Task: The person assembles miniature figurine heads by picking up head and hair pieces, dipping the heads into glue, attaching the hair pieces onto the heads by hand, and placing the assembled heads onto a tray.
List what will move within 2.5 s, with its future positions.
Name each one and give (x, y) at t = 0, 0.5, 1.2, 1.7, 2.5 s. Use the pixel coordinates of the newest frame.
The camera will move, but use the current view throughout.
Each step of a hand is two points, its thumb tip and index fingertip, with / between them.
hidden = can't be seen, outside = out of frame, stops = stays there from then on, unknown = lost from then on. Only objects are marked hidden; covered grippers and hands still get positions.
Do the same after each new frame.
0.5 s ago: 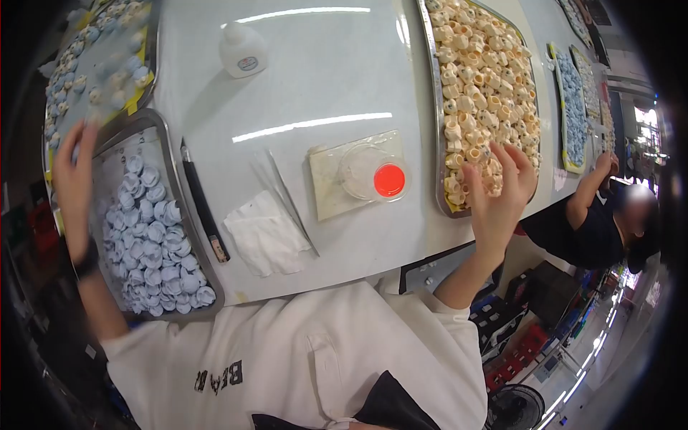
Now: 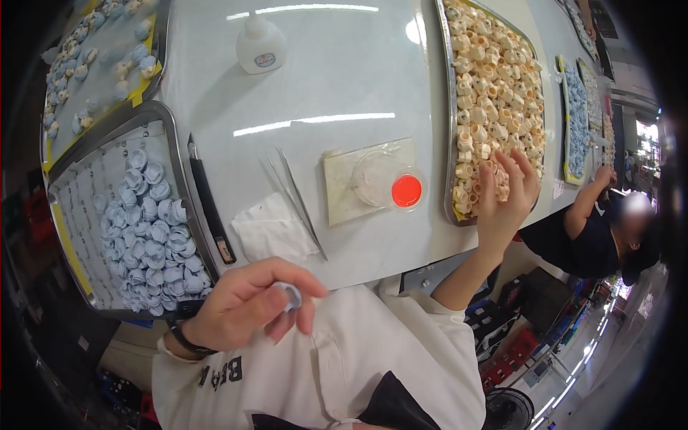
light blue figurine hair piece: (288, 296) (290, 263) (305, 289) (301, 264) (305, 269)
cream figurine head: hidden (521, 192) (327, 283) (423, 200) (416, 196)
left hand: (278, 294)/(318, 288) (259, 253)/(309, 236) (291, 289)/(322, 265) (292, 286)/(303, 242) (293, 289)/(300, 249)
right hand: (484, 169)/(499, 159) (518, 195)/(535, 192) (319, 292)/(317, 264) (407, 220)/(434, 180) (409, 215)/(428, 179)

